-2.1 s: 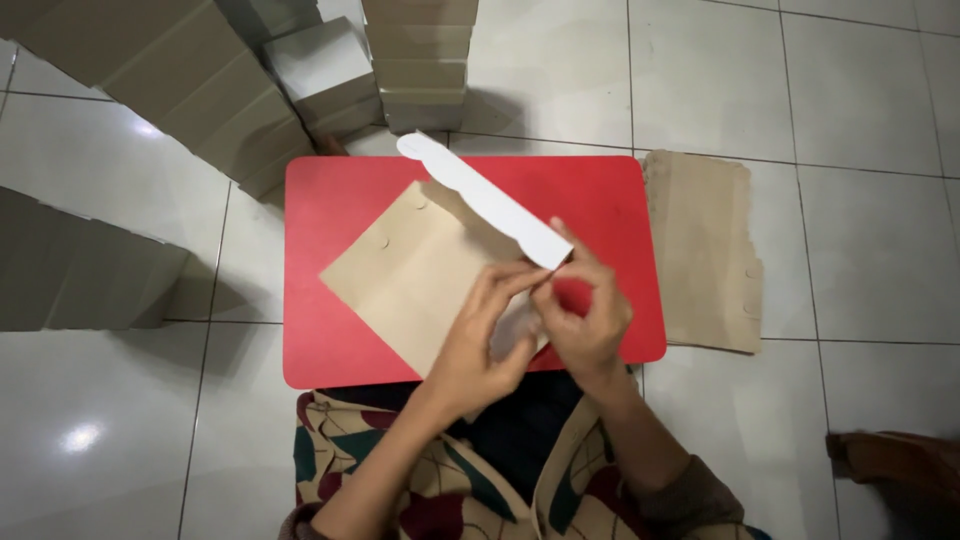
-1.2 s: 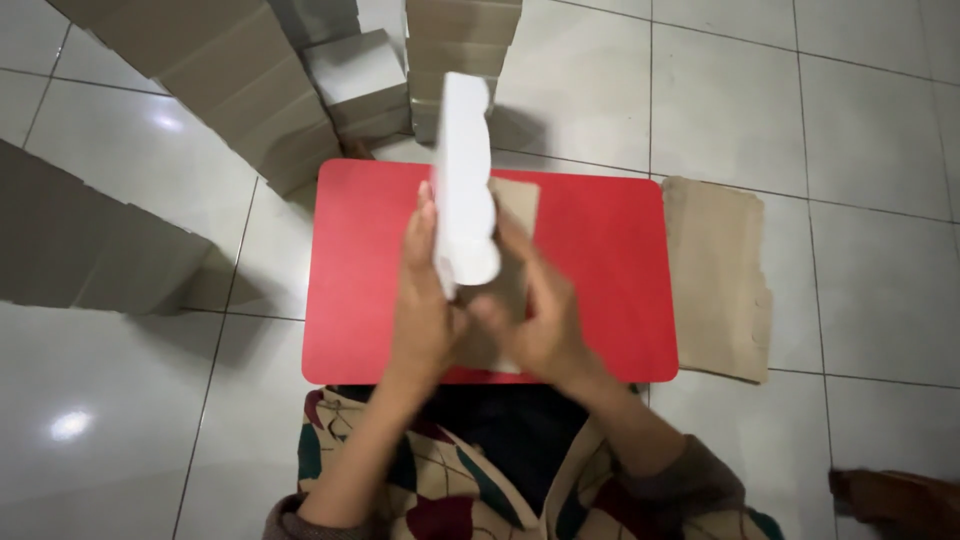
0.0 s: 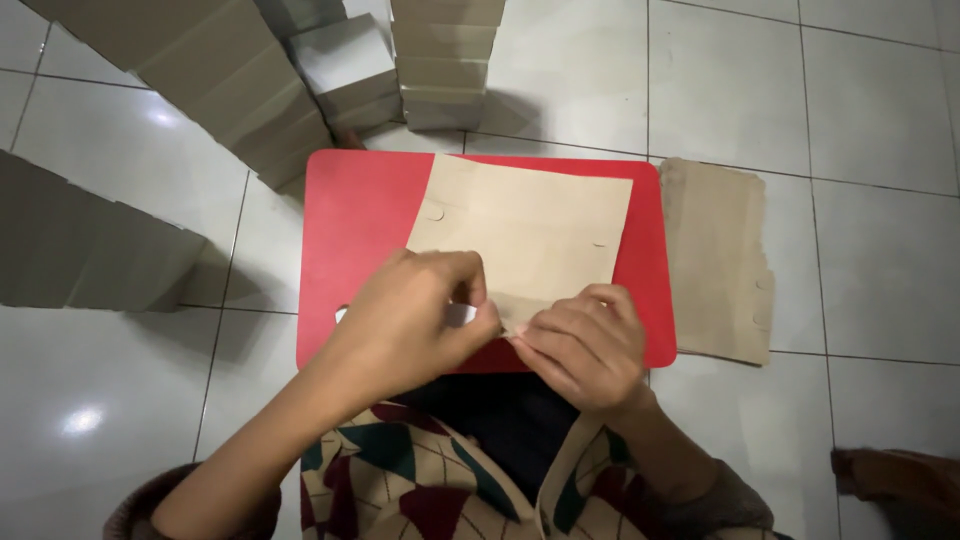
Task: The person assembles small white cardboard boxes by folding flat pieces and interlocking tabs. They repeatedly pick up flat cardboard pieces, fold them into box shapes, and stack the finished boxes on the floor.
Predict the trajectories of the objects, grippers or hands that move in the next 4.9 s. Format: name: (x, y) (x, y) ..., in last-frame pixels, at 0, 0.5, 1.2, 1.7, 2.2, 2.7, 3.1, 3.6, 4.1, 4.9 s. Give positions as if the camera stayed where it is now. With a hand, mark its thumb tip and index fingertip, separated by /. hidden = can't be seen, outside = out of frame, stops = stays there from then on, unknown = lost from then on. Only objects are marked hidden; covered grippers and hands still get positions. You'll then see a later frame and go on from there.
white folding cardboard box with brown inside: (507, 255) (501, 251) (498, 247) (487, 237) (502, 241) (485, 266) (437, 269) (445, 254) (462, 279) (455, 280)
left hand: (487, 308)/(469, 315) (479, 313)/(501, 297) (496, 318)/(496, 285) (489, 319)/(499, 281) (478, 311)/(476, 280) (439, 322)/(428, 303) (342, 323)/(341, 304) (374, 332)/(357, 337) (442, 433)/(461, 419) (549, 306)/(525, 278)
right hand: (510, 329)/(531, 336) (513, 312)/(527, 314) (514, 307)/(523, 307) (511, 301)/(516, 296) (530, 278)/(543, 262) (573, 207)/(575, 196) (607, 218)/(563, 202) (599, 252)/(556, 199) (549, 253)/(546, 229) (542, 258)/(544, 229)

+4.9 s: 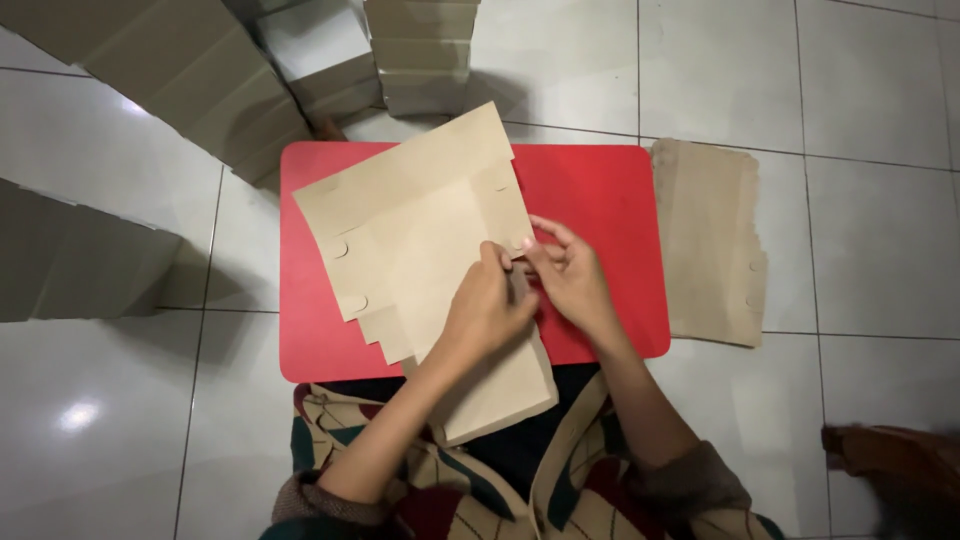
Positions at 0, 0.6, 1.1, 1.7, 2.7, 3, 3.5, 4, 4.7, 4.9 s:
white folding cardboard box with brown inside: (435, 270) (433, 280) (428, 281) (426, 284) (426, 268) (421, 269) (417, 278) (415, 262) (404, 261) (405, 262)
left hand: (533, 294)/(508, 266) (503, 303)/(488, 268) (508, 305)/(489, 260) (513, 304)/(483, 258) (506, 293)/(493, 260) (509, 293)/(503, 287) (534, 336)/(483, 281) (480, 286)/(475, 280) (463, 283)/(462, 270) (461, 283)/(460, 271)
right hand: (525, 245)/(526, 214) (525, 191)/(537, 172) (457, 160)/(466, 155) (447, 182)/(452, 179) (527, 235)/(520, 234) (525, 255)/(525, 254) (509, 275)/(513, 272) (523, 280)/(541, 267) (487, 283)/(497, 287) (486, 285)/(493, 288)

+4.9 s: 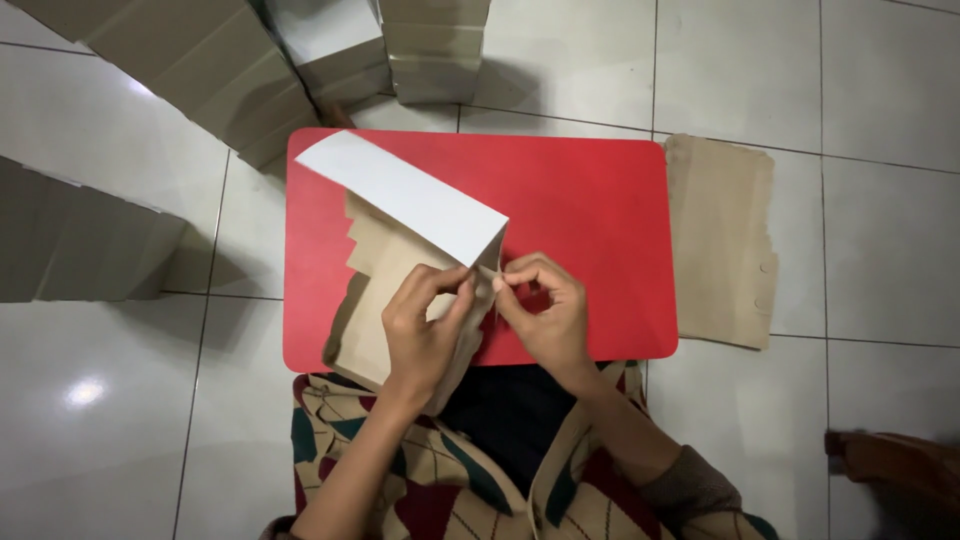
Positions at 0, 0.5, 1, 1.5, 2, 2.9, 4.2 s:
white folding cardboard box with brown inside: (413, 255) (408, 257) (416, 256) (411, 242) (395, 251) (405, 243) (444, 277)
left hand: (469, 279)/(469, 266) (478, 285)/(476, 271) (472, 320)/(477, 280) (473, 298)/(476, 288) (472, 296)/(469, 294) (497, 299)/(497, 297) (468, 296)/(483, 306)
right hand: (495, 281)/(502, 285) (478, 289)/(487, 281) (495, 289)/(510, 276) (493, 300)/(500, 299) (492, 289)/(495, 285) (549, 251)/(538, 218) (587, 401)/(555, 190)

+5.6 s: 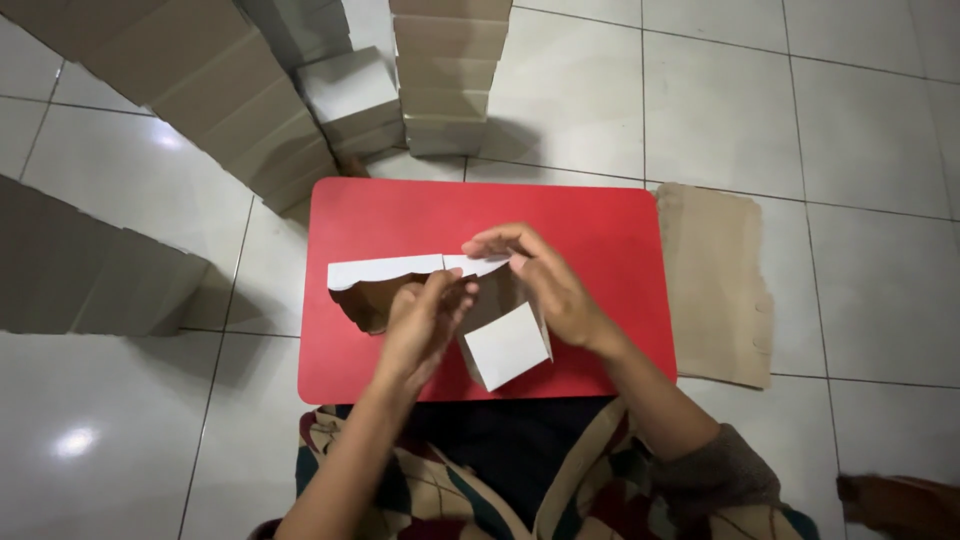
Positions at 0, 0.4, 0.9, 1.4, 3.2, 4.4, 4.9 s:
white folding cardboard box with brown inside: (458, 300) (460, 303) (420, 246) (464, 253) (449, 220) (463, 261) (461, 257)
left hand: (458, 270)/(449, 291) (512, 277)/(488, 298) (457, 262)/(448, 262) (523, 274)/(479, 248) (584, 291)/(512, 238) (514, 282)/(514, 272) (510, 284)/(514, 275)
right hand: (511, 255)/(473, 237) (500, 267)/(486, 228) (522, 283)/(555, 254) (542, 290)/(549, 306) (521, 285)/(601, 219) (518, 277)/(519, 272) (517, 275)/(519, 272)

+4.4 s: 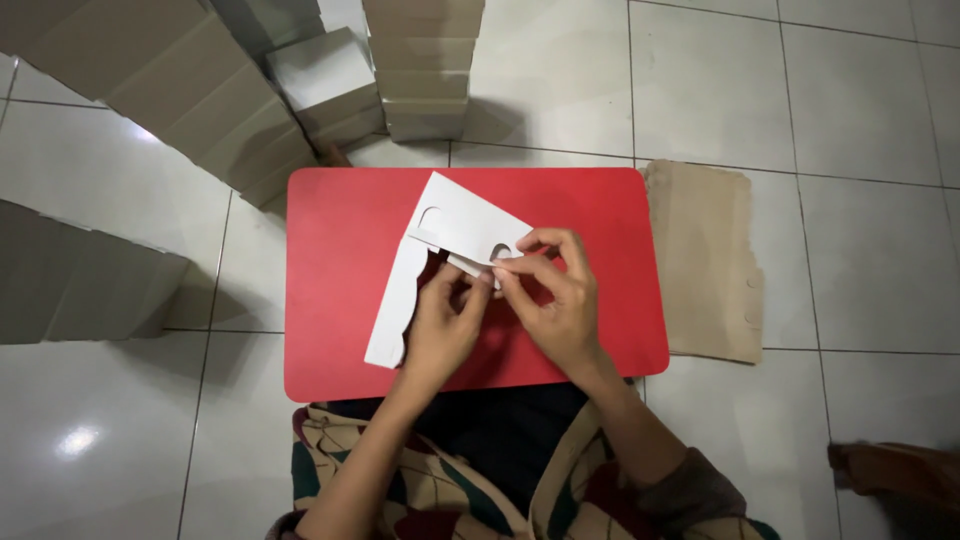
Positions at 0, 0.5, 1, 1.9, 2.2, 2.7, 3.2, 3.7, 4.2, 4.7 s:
white folding cardboard box with brown inside: (442, 255) (440, 251) (439, 253) (440, 249) (416, 231) (496, 245) (509, 255) (499, 244) (480, 256) (481, 257)
left hand: (496, 274)/(497, 264) (493, 276)/(497, 267) (492, 280)/(496, 268) (487, 274)/(493, 270) (487, 281)/(485, 281) (528, 315)/(528, 299) (392, 206)/(397, 183) (444, 221)/(449, 191) (465, 312)/(450, 225) (440, 310)/(476, 231)
right hand: (500, 269)/(500, 264) (498, 268)/(501, 264) (499, 273)/(505, 266) (490, 303)/(490, 290) (536, 291)/(531, 270) (527, 290)/(554, 240) (523, 340)/(575, 251) (549, 283)/(561, 232) (521, 329)/(518, 248) (518, 309)/(525, 241)

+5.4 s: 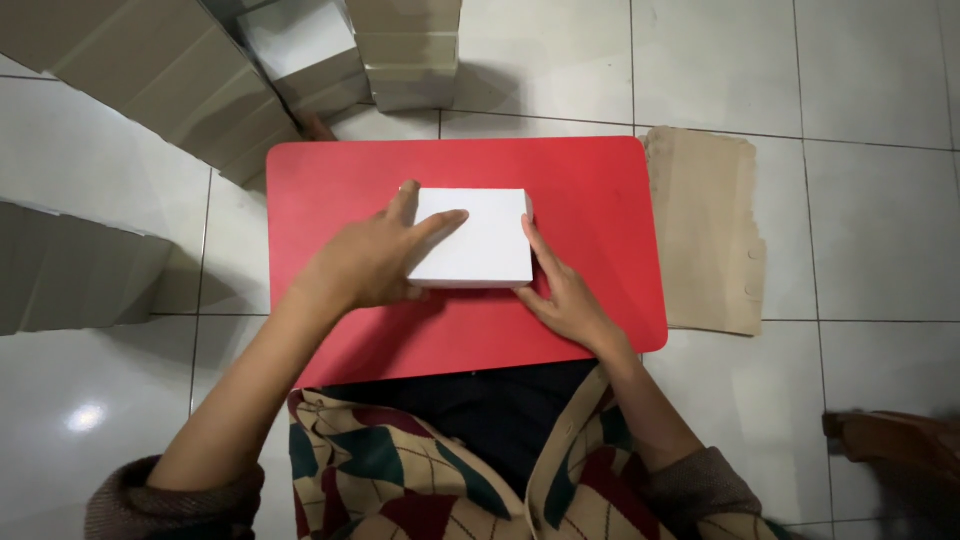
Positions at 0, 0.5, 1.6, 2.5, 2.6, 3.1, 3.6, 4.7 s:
white folding cardboard box with brown inside: (471, 239) (469, 234) outside outside outside hidden hidden hidden
flat brown cardboard box blank: (706, 231) (706, 231) (706, 231) (706, 231) (706, 231) (706, 231) (706, 231) (696, 180)
left hand: (418, 299)/(464, 213) (456, 249)/(458, 207) outside outside outside outside (531, 102)/(518, 26) (749, 287)/(742, 262)
right hand: (518, 289)/(524, 220) (518, 252)/(526, 204) (550, 33)/outside outside outside (642, 31)/outside (591, 42)/(619, 25) (799, 267)/(798, 269)

